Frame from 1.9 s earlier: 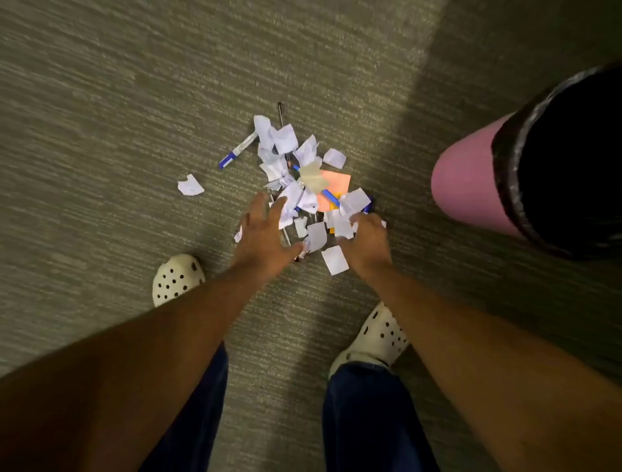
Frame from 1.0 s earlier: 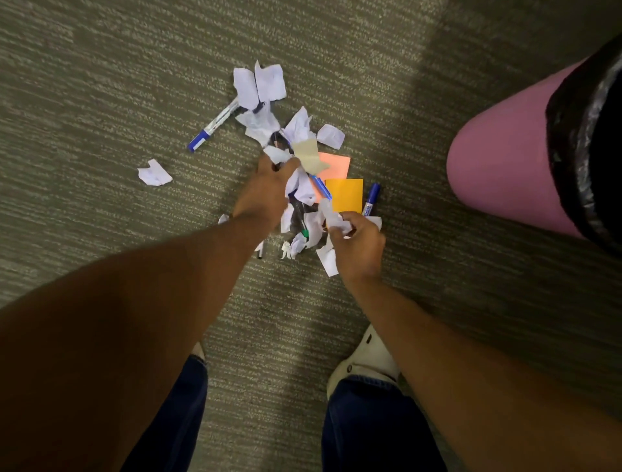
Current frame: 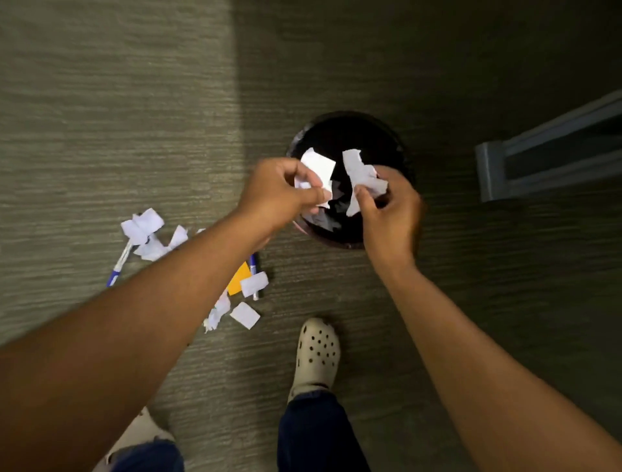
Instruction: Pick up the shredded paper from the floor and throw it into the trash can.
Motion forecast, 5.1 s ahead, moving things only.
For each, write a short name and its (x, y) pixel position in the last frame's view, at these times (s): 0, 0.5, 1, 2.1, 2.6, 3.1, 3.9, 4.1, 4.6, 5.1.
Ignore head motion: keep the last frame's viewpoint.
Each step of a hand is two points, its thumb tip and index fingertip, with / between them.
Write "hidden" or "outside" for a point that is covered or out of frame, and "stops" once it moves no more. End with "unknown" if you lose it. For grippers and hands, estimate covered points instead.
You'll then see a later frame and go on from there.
white paper scraps: (316, 174) (308, 199) hidden hidden hidden hidden hidden hidden hidden hidden
white paper scraps: (363, 178) (336, 195) hidden hidden hidden hidden hidden hidden hidden hidden
white paper scraps: (86, 315) (86, 315) (86, 315) (89, 314) (107, 317) (203, 302) (181, 288) (242, 230) (330, 199) hidden
white paper scraps: (245, 314) (245, 314) (245, 314) hidden (221, 329) (222, 333) (251, 307) (331, 235) (355, 199) hidden
left hand: (330, 198)/(320, 192) (268, 197)/(267, 192) (170, 340)/(144, 317) (104, 311)/(78, 307) (111, 317)/(99, 316) (203, 308)/(197, 302) (182, 290)/(181, 287) (241, 235)/(242, 232) (331, 152)/(332, 163) (198, 312)/(203, 302)
right hand: (360, 187)/(368, 170) (319, 234)/(318, 229) (246, 330)/(242, 287) (227, 310)/(215, 303) (225, 327)/(212, 314) (224, 331)/(215, 319) (233, 304)/(244, 293) (316, 226)/(333, 218) (370, 183)/(378, 167) (261, 296)/(260, 296)

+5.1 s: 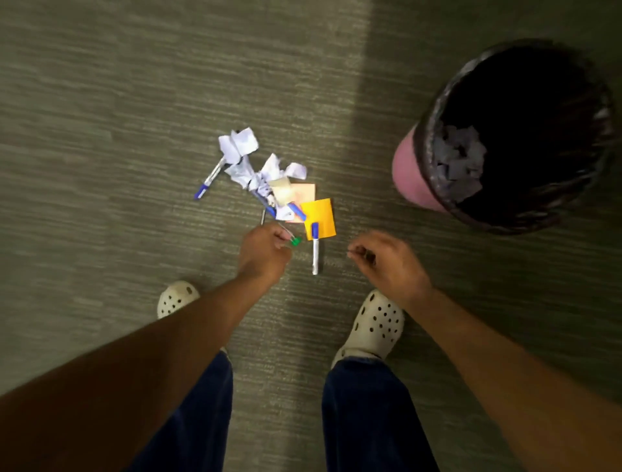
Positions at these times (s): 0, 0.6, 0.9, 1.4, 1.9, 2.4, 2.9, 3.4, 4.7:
white and beige paper scraps: (276, 181) (276, 181) (272, 174) (276, 186) (281, 222) (264, 257) (282, 257) (386, 223) (455, 163)
white paper scraps: (239, 152) (239, 152) (239, 152) (239, 152) (240, 151) (252, 149) (246, 165) (295, 175) (453, 156)
left hand: (282, 251)/(289, 242) (277, 258)/(284, 248) (276, 253)/(279, 249) (232, 207)/(236, 202) (247, 184)/(225, 149) (253, 185)/(253, 149) (245, 171)/(240, 164) (295, 183)/(304, 175) (266, 222)/(268, 225)
right hand: (354, 254)/(353, 253) (300, 225)/(285, 194) (293, 214)/(250, 184) (282, 210)/(264, 198) (273, 226)/(272, 218) (258, 260)/(254, 249) (271, 257)/(274, 242) (389, 211)/(385, 196) (344, 243)/(337, 242)

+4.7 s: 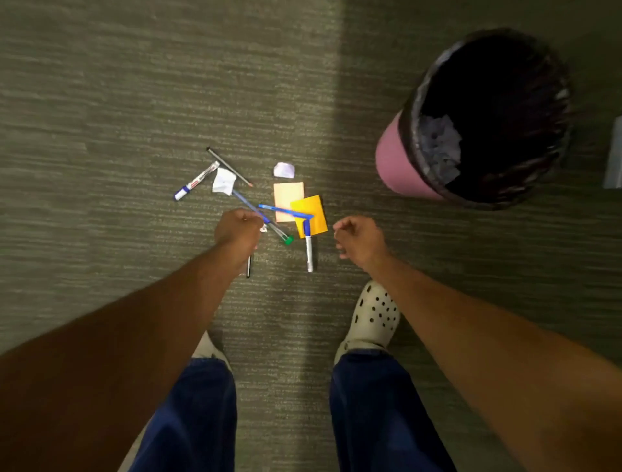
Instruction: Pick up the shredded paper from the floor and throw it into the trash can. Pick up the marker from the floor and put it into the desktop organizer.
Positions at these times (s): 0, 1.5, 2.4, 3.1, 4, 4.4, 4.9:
white marker with blue cap: (308, 245) (308, 245) (308, 245) (308, 245) (308, 245) (248, 211) (196, 176)
small white paper scrap: (284, 170) hidden (348, 187) hidden hidden hidden hidden
small white paper scrap: (224, 181) (219, 203) (327, 198) hidden hidden hidden hidden
left hand: (261, 221)/(264, 223) (225, 229)/(218, 194) (333, 201)/(347, 197) (411, 143)/(427, 129) (256, 243)/(260, 241) (254, 211)/(257, 220) (196, 191)/(187, 181)
right hand: (340, 235)/(334, 234) (260, 229)/(254, 219) (334, 173)/(324, 189) (504, 132)/(530, 98) (301, 254)/(311, 247) (254, 259)/(259, 267) (254, 290)/(249, 293)

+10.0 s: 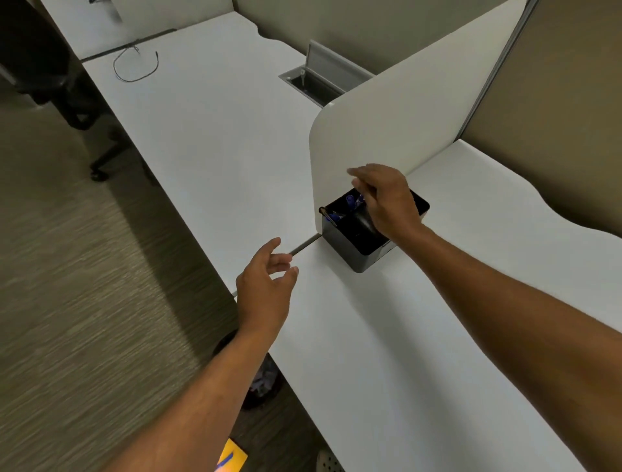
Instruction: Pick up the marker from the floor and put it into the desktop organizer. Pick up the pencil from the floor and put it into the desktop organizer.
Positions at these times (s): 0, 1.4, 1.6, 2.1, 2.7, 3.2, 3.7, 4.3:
striped grey pencil: outside outside outside outside (176, 467) (146, 468) (184, 345) (365, 217)
striped grey pencil: hidden outside outside outside (174, 468) (146, 471) (181, 351) (360, 217)
left hand: (295, 268)/(282, 239) outside outside outside outside (163, 463)/(161, 456) (196, 357)/(199, 330) (351, 252)/(353, 235)
right hand: (358, 178)/(352, 172) outside outside outside outside outside (178, 342)/(178, 340) (361, 214)/(372, 172)

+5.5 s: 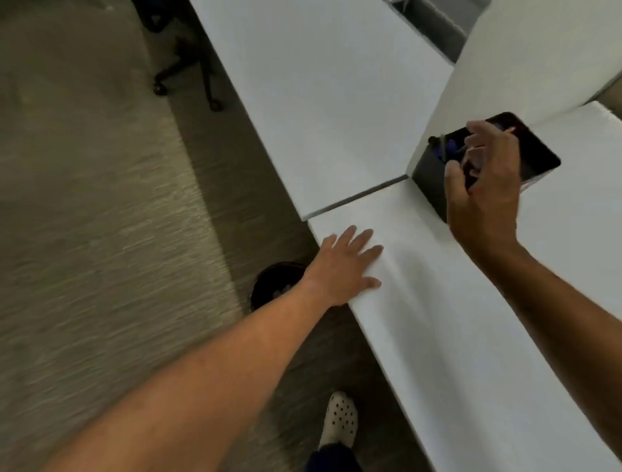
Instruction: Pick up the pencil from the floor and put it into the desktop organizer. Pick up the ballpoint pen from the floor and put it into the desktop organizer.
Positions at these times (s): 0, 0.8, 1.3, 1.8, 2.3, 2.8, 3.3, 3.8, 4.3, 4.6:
blue ballpoint pen: (244, 381) (244, 381) (247, 383) (263, 402) (227, 376) (302, 218) (523, 116) (501, 101) (496, 169) (473, 179)
grey and blue ballpoint pen: (200, 400) (200, 400) (200, 400) (202, 400) (177, 380) (267, 213) (571, 78) (531, 77) (540, 148) (504, 165)
left hand: (377, 280)/(378, 245) (194, 422)/(200, 409) (201, 418)/(212, 400) (209, 408)/(207, 404) (204, 377)/(215, 371) (268, 243)/(284, 215) (479, 144)/(480, 89) (444, 215)/(455, 187) (437, 227)/(449, 203) (439, 236)/(453, 211)
right hand: (454, 161)/(473, 127) (242, 406)/(241, 409) (250, 382)/(247, 375) (250, 402)/(249, 400) (207, 371)/(204, 369) (270, 223)/(273, 196) (566, 81)/(592, 50) (529, 74)/(540, 52) (523, 155)/(527, 131) (484, 181)/(480, 163)

